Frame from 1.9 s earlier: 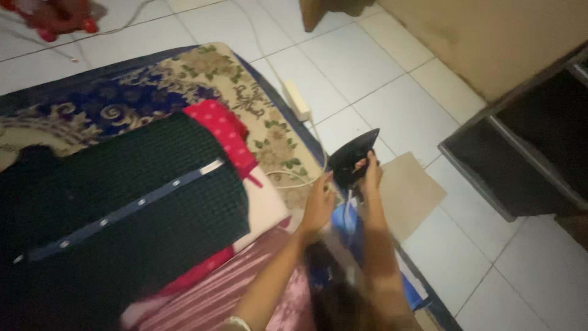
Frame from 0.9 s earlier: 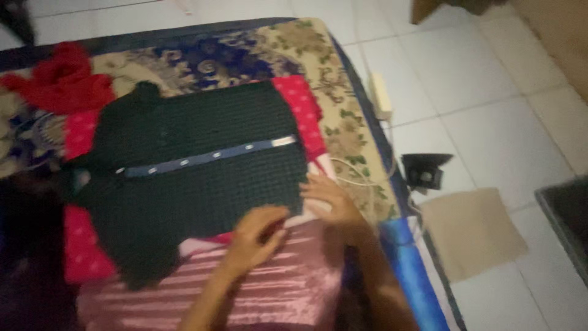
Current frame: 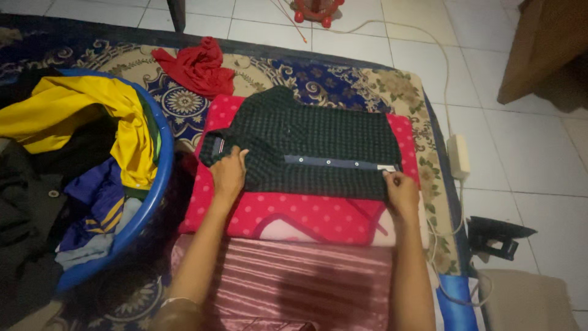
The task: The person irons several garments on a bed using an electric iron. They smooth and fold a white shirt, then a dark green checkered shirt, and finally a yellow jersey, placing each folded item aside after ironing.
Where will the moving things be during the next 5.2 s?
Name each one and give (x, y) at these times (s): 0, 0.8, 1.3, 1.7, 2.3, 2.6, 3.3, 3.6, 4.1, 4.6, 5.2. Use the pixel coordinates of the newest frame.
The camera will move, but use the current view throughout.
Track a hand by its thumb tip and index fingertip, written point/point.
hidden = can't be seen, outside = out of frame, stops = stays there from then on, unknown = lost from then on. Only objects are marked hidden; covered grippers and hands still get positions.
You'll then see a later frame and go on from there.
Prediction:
dark green checkered shirt: (308, 152) (305, 153) (308, 152) (307, 154) (310, 186) (310, 187) (310, 206) (308, 207) (304, 201) (304, 206) (308, 206)
left hand: (245, 151)/(237, 157) (306, 188)/(302, 166) (236, 174)/(197, 159) (232, 173)/(223, 159) (282, 196)/(273, 177) (285, 151)/(261, 125) (253, 180)/(268, 162) (240, 203)/(270, 175) (288, 180)/(294, 161) (309, 191)/(309, 169) (320, 195)/(301, 171)
right hand: (386, 174)/(387, 178) (318, 185)/(324, 163) (382, 182)/(407, 172) (394, 184)/(395, 176) (335, 192)/(342, 172) (340, 159)/(348, 138) (390, 179)/(388, 168) (392, 201)/(392, 188) (377, 192)/(380, 174) (357, 177)/(368, 160) (389, 188)/(410, 176)

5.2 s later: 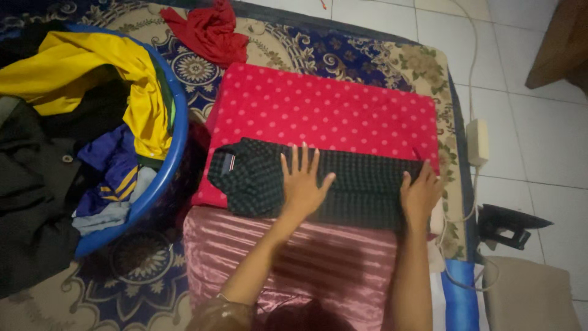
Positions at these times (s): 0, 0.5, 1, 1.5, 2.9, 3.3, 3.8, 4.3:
dark green checkered shirt: (317, 186) (320, 182) (292, 177) (267, 184) (323, 165) stops
left hand: (336, 177)/(318, 150) (379, 210)/(343, 165) (365, 215)/(325, 186) (303, 216)/(284, 211) (298, 125)/(294, 128) (303, 126)/(299, 122) (288, 119)/(277, 99) (294, 133)/(290, 119)
right hand: (405, 174)/(429, 162) (409, 181)/(419, 175) (320, 153)/(333, 114) (291, 146)/(287, 136) (362, 148)/(364, 153) (358, 148)/(369, 140) (354, 146)/(370, 132) (327, 152)/(345, 132)

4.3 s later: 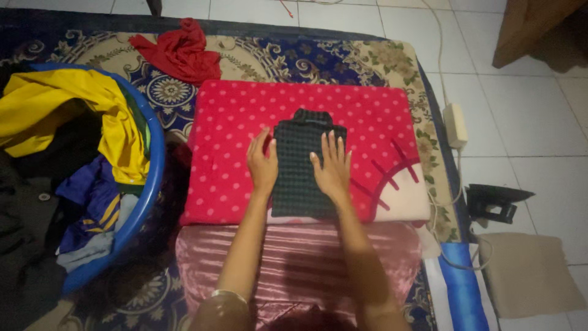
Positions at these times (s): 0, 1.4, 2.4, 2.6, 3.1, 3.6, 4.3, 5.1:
black electric iron: (496, 202) (496, 202) (496, 202) (496, 202) (501, 194) (478, 142) (311, 200) (297, 171)
left hand: (277, 141)/(272, 129) (273, 135)/(273, 131) (443, 195)/(447, 174) (476, 216)/(482, 197) (452, 217)/(457, 210) (386, 238)/(388, 242) (208, 216)/(195, 210) (273, 211)/(259, 213)
right hand: (312, 155)/(326, 134) (313, 155)/(326, 134) (458, 193)/(460, 183) (506, 215)/(510, 211) (507, 198)/(509, 201) (486, 158)/(505, 142) (294, 211)/(300, 191) (272, 173)/(282, 161)

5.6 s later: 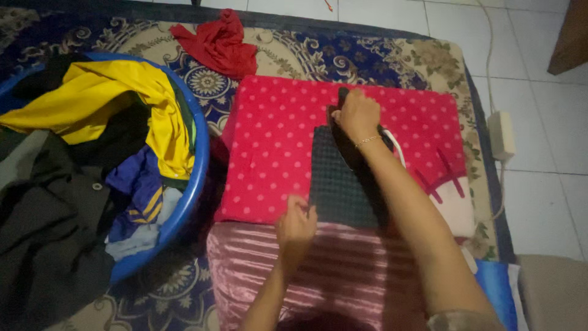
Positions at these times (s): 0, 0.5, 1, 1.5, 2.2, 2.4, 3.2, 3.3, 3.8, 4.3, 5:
black electric iron: (354, 131) (380, 197) (381, 141) (400, 142) (420, 117) (415, 117) stops
dark green checkered shirt: (345, 175) (345, 175) (345, 175) (345, 175) (350, 173) (353, 182) (448, 280) (479, 302) outside (524, 309) outside
left hand: (317, 205)/(306, 203) (344, 151)/(338, 128) (344, 151)/(335, 130) (346, 153)/(334, 132) (337, 198)/(324, 180) (341, 212)/(341, 195) (415, 309)/(425, 284) (441, 324)/(452, 299) (497, 304)/(502, 292) (485, 276)/(481, 262) (499, 293)/(491, 291)
right hand: (335, 113)/(357, 96) (374, 178)/(406, 172) (378, 119)/(404, 113) (395, 122)/(420, 118) (428, 129)/(436, 126) (423, 162)/(435, 159) (510, 296)/(484, 271) (533, 330)/(512, 304) outside outside outside

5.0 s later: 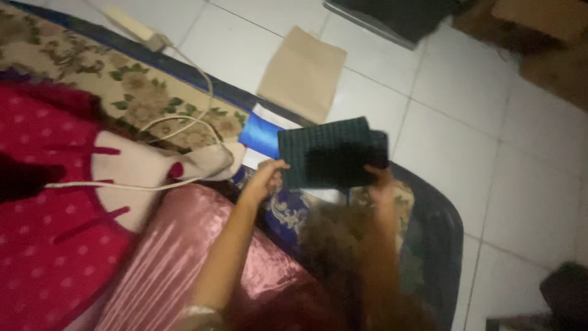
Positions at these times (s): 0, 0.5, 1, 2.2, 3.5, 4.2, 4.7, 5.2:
black electric iron: (9, 179) hidden hidden hidden outside outside stops
dark green checkered shirt: (331, 154) (368, 227) (364, 225) (367, 220) hidden hidden hidden hidden
left hand: (282, 163)/(281, 165) (348, 260)/(337, 247) (333, 248)/(328, 252) (338, 251)/(326, 249) outside outside outside outside
right hand: (369, 173)/(370, 160) (403, 199)/(399, 191) (403, 204)/(410, 186) (358, 209)/(371, 190) outside outside outside outside

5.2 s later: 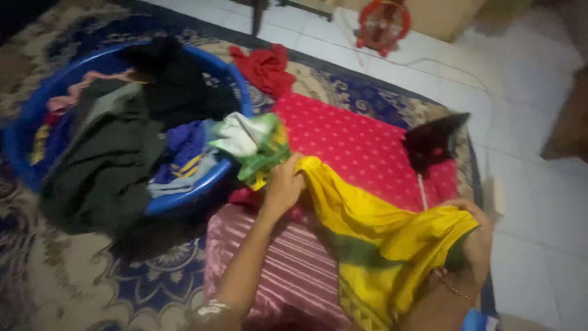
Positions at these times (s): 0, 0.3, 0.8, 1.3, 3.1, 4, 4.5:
yellow jersey with green trim: (372, 234) (375, 252) (307, 225) (300, 202) (297, 223) (297, 224) (288, 219)
left hand: (296, 171)/(303, 156) (300, 165)/(307, 148) (344, 200)/(343, 186) (273, 149)/(272, 140) (239, 262)/(237, 240) (297, 141)/(288, 139) (350, 141)/(341, 136)
right hand: (456, 208)/(446, 203) (502, 189)/(503, 173) (380, 162)/(372, 144) (361, 186)/(364, 164) (374, 255)/(361, 241) (393, 151)/(403, 152) (366, 186)/(370, 184)

